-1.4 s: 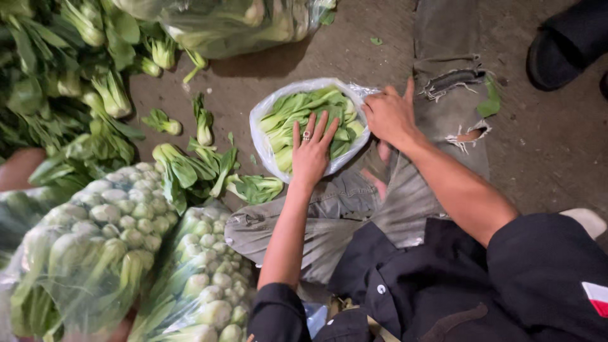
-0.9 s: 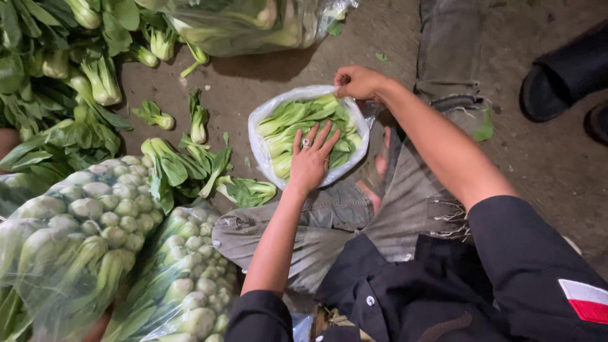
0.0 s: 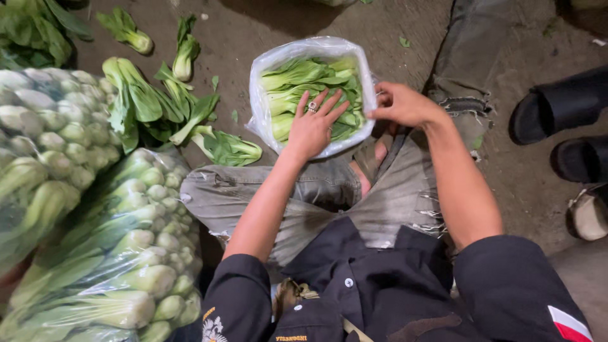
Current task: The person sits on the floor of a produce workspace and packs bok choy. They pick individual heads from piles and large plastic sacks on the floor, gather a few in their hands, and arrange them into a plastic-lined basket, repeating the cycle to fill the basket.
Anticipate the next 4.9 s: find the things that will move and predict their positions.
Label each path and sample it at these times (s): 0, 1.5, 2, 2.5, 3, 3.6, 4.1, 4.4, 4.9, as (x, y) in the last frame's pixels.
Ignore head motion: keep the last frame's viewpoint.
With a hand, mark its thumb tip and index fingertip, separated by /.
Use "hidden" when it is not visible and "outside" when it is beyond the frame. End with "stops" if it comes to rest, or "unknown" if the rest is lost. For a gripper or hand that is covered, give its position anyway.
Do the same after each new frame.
clear plastic bag of bok choy with rolled rim: (312, 98) (314, 97) (316, 93) (317, 91) (318, 87) (317, 96) (324, 92) stops
large leafy bok choy head: (133, 95) (133, 95) (133, 95) (133, 95) (133, 95) (133, 95) (133, 95) (133, 95) (144, 84)
left hand: (326, 128)/(347, 103) (355, 143)/(364, 157) (408, 126)/(365, 94) (410, 129)/(377, 92) (421, 121)/(403, 105) (265, 98)/(225, 79) (220, 98)/(222, 93) (164, 69)/(147, 61) (157, 88)/(119, 78)
right hand: (369, 109)/(370, 98) (352, 58)/(356, 49) (350, 49)/(358, 52) (339, 38)/(340, 18) (352, 57)/(351, 47) (374, 100)/(362, 90) (423, 44)/(419, 46) (444, 41)/(441, 41) (422, 82)/(418, 80)

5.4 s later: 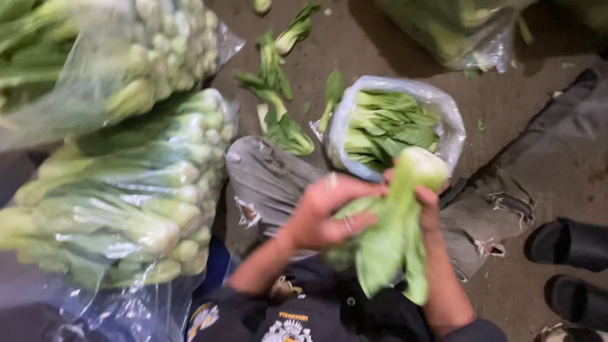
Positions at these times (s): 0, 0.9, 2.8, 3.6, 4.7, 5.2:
large leafy bok choy head: (399, 219) (429, 218) hidden hidden hidden hidden
left hand: (368, 210)/(369, 184) (372, 148)/(362, 108) (333, 88)/(337, 85) (299, 49)/(304, 45) (261, 55)/(261, 51) (266, 64)/(271, 61)
right hand: (419, 187)/(393, 165) (462, 187)/(443, 165) unknown

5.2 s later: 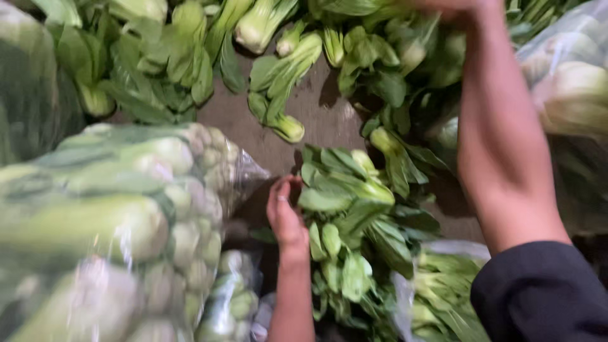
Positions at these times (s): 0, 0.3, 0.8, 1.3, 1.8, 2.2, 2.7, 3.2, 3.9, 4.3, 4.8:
loose armful of bok choy: hidden (366, 74) (341, 55) (336, 119) (365, 186) stops
bunch of bok choy heads: hidden hidden hidden hidden (483, 171) (563, 310) outside outside outside outside outside
left hand: (283, 185)/(288, 179) (261, 191)/(264, 184) (324, 37)/(282, 10) (302, 111)/(293, 91) (337, 291)/(333, 278) outside/(464, 335) outside outside outside outside (332, 251)/(334, 236)

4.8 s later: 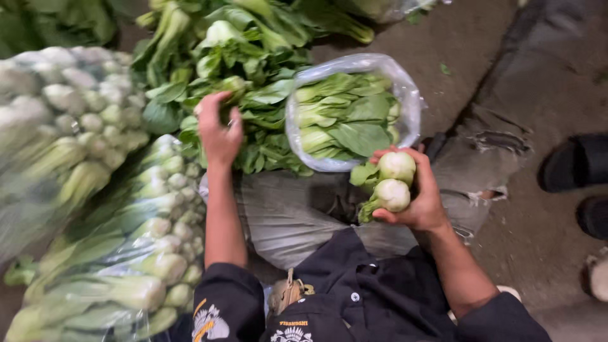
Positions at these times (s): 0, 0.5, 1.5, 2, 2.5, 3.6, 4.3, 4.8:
bunch of bok choy heads: (389, 185) (386, 196) (367, 176) (381, 198) (397, 208) (317, 203) (397, 177) (407, 215)
left hand: (238, 111)/(230, 95) (226, 116)/(216, 85) (370, 211)/(352, 156) (348, 238)/(361, 168) outside (259, 188)/(297, 127) (331, 143)/(370, 107) (267, 51)/(276, 33)
right hand: (374, 221)/(397, 151) (367, 214)/(384, 168) (379, 199)/(388, 143) (373, 247)/(406, 163) (395, 230)/(385, 170) (304, 243)/(323, 179) (362, 219)/(412, 147) (398, 237)/(417, 160)

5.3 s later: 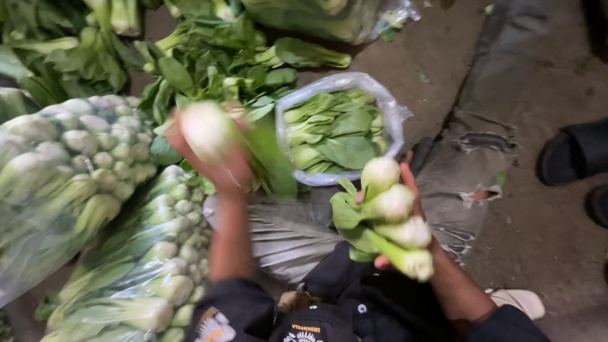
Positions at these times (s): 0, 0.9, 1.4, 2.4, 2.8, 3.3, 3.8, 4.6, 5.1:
clear plastic bag of bok choy with rolled rim: (340, 128) (340, 128) (340, 128) (334, 133) (332, 139) (334, 138) (339, 136) (338, 138) (320, 142)
bunch of bok choy heads: (389, 219) (353, 238) (378, 185) (340, 114) (358, 133) (361, 134) (360, 128) (360, 132) (340, 135)
left hand: (232, 126)/(181, 112) (311, 218)/(311, 176) (370, 184)/(341, 140) (325, 141)/(325, 99) (343, 160)/(364, 115) (325, 153)/(369, 123) (330, 155)/(359, 116) (367, 131)/(354, 111) (353, 141)/(347, 111)
right hand: (377, 249)/(395, 169) (349, 292)/(359, 201) (365, 262)/(375, 162) (374, 165)/(393, 112) (384, 121)/(373, 124) (373, 94)/(368, 94) (393, 123)/(394, 114) (374, 108)/(372, 109) (355, 106)/(354, 104)

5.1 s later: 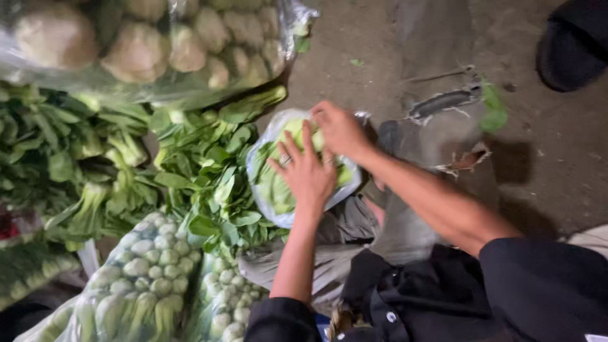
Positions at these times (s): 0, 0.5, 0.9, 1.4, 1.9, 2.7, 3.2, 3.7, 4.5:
clear plastic bag of bok choy with rolled rim: (303, 166) (303, 174) (307, 177) (314, 174) (316, 172) (313, 174) (301, 183) (311, 180) (311, 172)
bunch of bok choy heads: (313, 152) (315, 165) (322, 171) (337, 165) (329, 163) (321, 168) (309, 168) (314, 165) (325, 165)
left hand: (329, 151)/(307, 128) (316, 189)/(300, 165) (299, 157)/(284, 151) (327, 148)/(322, 135) (324, 193)/(322, 177) (322, 221)/(327, 205) (323, 223)/(339, 205) (308, 194)/(293, 169) (321, 185)/(305, 158)
right hand: (315, 117)/(316, 114) (266, 215)/(273, 202) (272, 223)/(252, 216) (297, 195)/(294, 180) (329, 223)/(336, 198) (312, 238)/(310, 212) (305, 260)/(298, 232) (340, 140)/(331, 104) (284, 215)/(280, 199)

